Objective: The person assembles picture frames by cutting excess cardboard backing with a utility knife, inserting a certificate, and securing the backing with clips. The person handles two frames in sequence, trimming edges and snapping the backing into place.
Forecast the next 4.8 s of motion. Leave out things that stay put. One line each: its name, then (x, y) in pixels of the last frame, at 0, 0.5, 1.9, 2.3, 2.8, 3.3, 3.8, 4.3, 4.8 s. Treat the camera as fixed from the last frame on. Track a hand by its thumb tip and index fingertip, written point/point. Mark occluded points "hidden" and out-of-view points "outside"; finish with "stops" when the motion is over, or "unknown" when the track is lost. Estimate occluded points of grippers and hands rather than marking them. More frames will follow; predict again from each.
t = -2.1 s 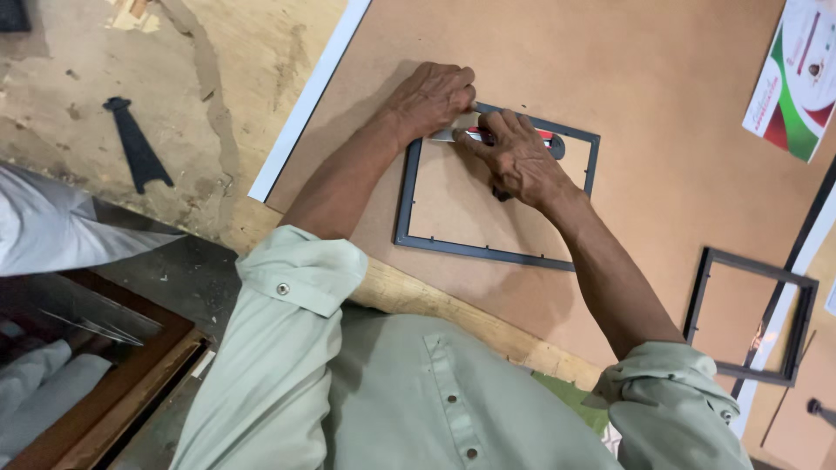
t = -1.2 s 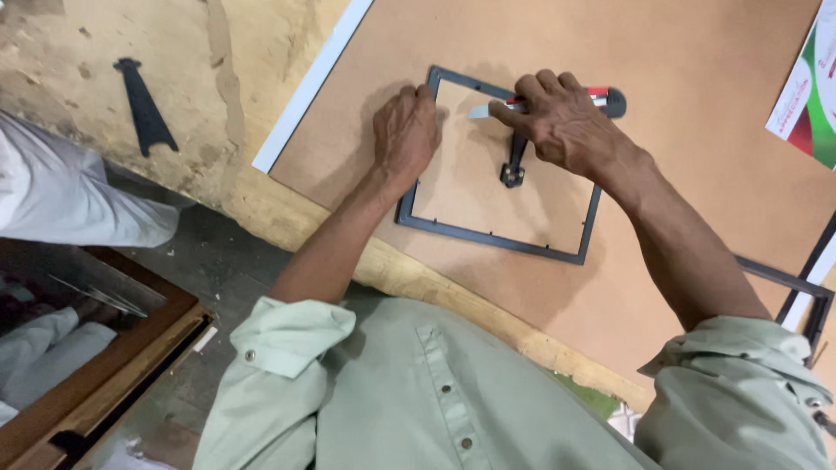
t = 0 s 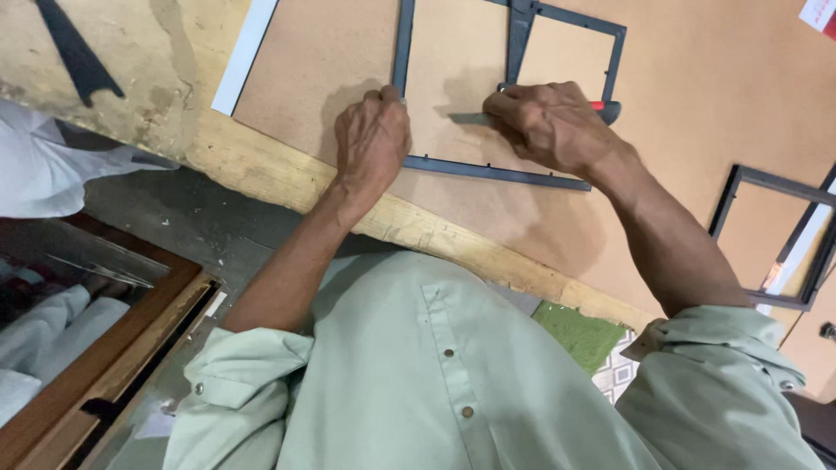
red and black utility knife: (542, 114) (486, 103) (567, 141) (633, 160) (622, 160) (630, 192) (660, 223) (555, 226) (565, 206)
left hand: (403, 104)/(392, 105) (406, 172)/(408, 130) (425, 175)/(427, 158) (490, 186)/(489, 184) (533, 213)/(538, 187) (533, 199)/(539, 188) (544, 206)/(548, 207) (557, 144)/(609, 147) (561, 146)/(581, 146)
right hand: (495, 123)/(501, 120) (446, 142)/(452, 138) (517, 164)/(532, 167) (582, 171)/(580, 160) (579, 184)/(579, 183) (589, 190)/(602, 189) (650, 200)/(662, 185) (555, 203)/(580, 190) (577, 170)/(576, 172)

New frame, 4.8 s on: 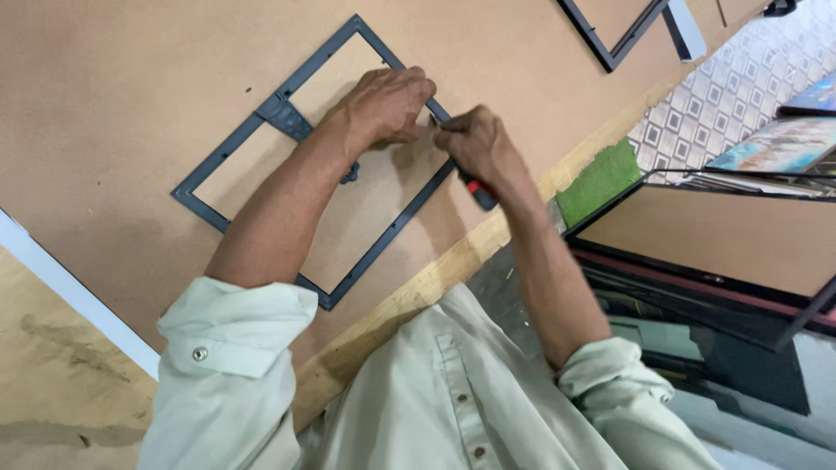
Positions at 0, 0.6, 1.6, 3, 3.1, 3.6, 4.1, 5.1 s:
red and black utility knife: (465, 167) (489, 211) (400, 123) (502, 81) stops
brown backing board with black stand: (333, 164) (333, 164) (333, 164) (333, 164) (333, 164) (346, 162) (349, 162) (84, 379)
left hand: (407, 124)/(418, 104) (440, 118)/(430, 106) (353, 69)/(376, 48) (323, 88)/(290, 42) (305, 109)/(270, 75) (370, 167)/(338, 181) (372, 154)/(364, 171) (355, 300)/(272, 248)
right hand: (438, 136)/(440, 130) (469, 176)/(481, 151) (374, 77)/(383, 71) (417, 187)/(426, 149) (422, 183)/(430, 140) (474, 150)/(472, 119) (491, 128)/(489, 97) (387, 222)/(379, 160)

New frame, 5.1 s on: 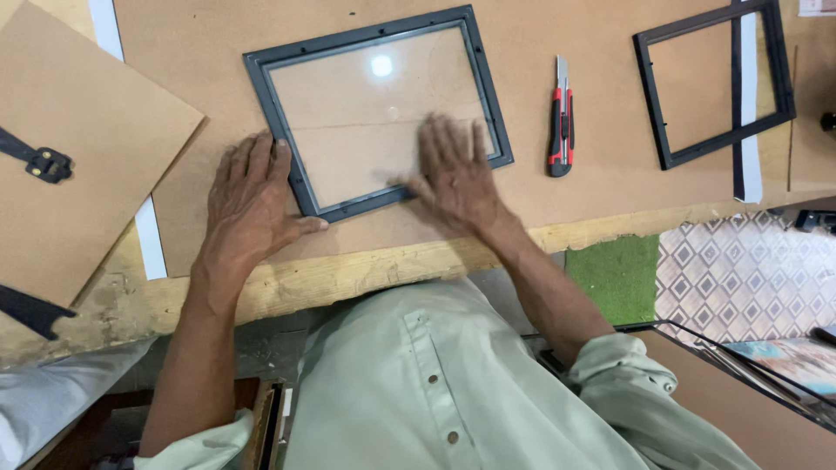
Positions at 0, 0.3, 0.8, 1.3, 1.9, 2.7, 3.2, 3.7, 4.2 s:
right hand: (397, 187)/(419, 131) (354, 173)/(373, 101) (314, 120)/(348, 47) (299, 140)/(306, 85) (416, 172)/(380, 114) (371, 96)/(402, 40) (400, 218)/(344, 196) (326, 174)/(332, 102) (384, 36)/(453, 28)

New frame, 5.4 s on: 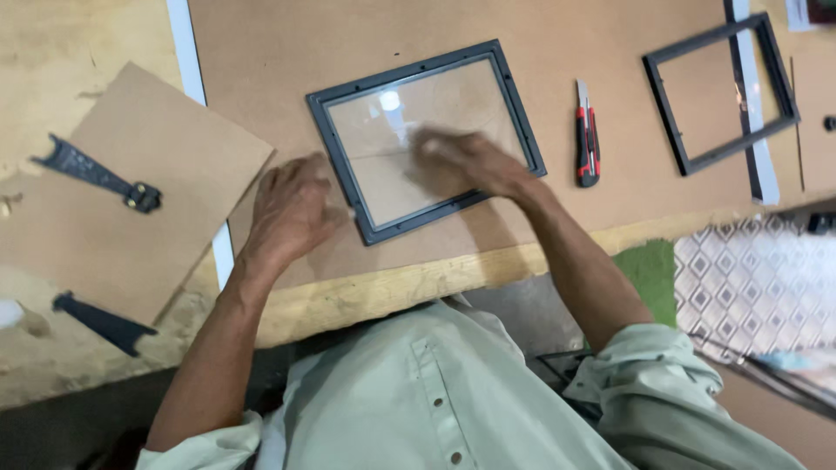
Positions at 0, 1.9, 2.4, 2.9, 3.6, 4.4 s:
black picture frame with glass: (426, 141) (426, 141) (426, 141) (426, 141) (426, 141) (430, 165)
red, green and white certificate: hidden outside outside (610, 0) (442, 168) (442, 165)
right hand: (433, 147)/(420, 142) outside unknown

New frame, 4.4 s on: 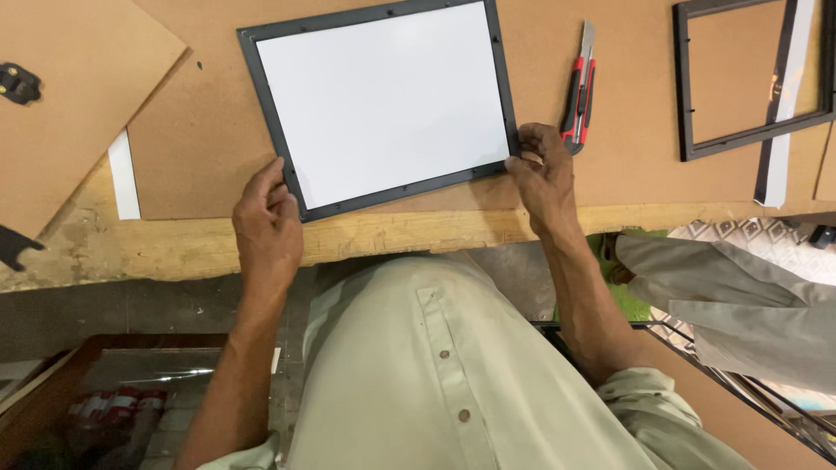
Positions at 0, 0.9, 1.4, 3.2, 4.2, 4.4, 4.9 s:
red and black utility knife: (579, 91) (579, 91) (579, 91) (579, 91) (579, 91) (575, 85) (602, 113)
black picture frame with glass: (384, 104) (388, 41) (394, 41) (401, 86) (412, 133) (390, 136) (371, 143)
red, green and white certificate: (384, 104) (387, 47) (395, 52) (373, 91) (379, 140) (366, 144) (362, 149)
left hand: (287, 198)/(278, 163) outside outside outside/(223, 7) (227, 22)/(205, 82) (215, 32)/(201, 90) (219, 64)/(233, 89)
right hand: (512, 159)/(521, 129) outside outside (576, 4)/outside outside (575, 65)/(604, 27) (588, 106)/(612, 47)

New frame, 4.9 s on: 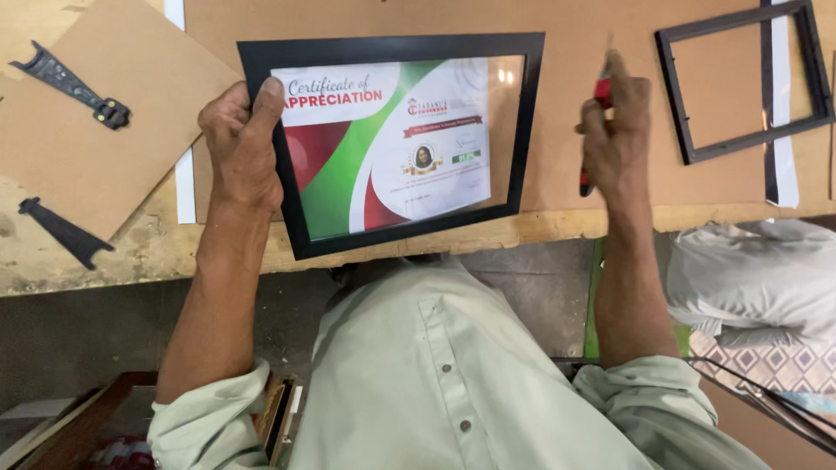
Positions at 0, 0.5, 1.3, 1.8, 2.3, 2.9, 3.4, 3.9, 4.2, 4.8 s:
red and black utility knife: (600, 117) (472, 142) (485, 122) (616, 98) (595, 118) stops
black picture frame with glass: (396, 146) (401, 135) (399, 128) (407, 107) (404, 85) (422, 109) (421, 109) (413, 107) stops
brown backing board with black stand: (112, 115) (112, 115) (112, 115) (112, 115) (112, 115) (112, 115) (112, 115) (112, 115) (94, 116) (429, 105)
red, green and white certificate: (389, 146) (396, 134) (395, 128) (384, 111) (404, 88) (422, 107) (422, 110) (412, 107) stops
left hand: (277, 81)/(286, 102) (290, 86)/(286, 118) (288, 77)/(295, 87) (265, 43)/(278, 56) outside/(238, 24) (309, 134)/(319, 128) (322, 208)/(326, 174) (108, 177)/(60, 184) (127, 202)/(110, 221) (310, 151)/(305, 117)
right hand: (585, 111)/(600, 60) (465, 153)/(462, 96) (471, 139)/(471, 81) (603, 94)/(624, 52) (651, 58)/(543, 36) (529, 136)/(514, 111) (506, 189)/(504, 156) (376, 155)/(374, 113) (185, 89)/(202, 55) (523, 130)/(537, 102)

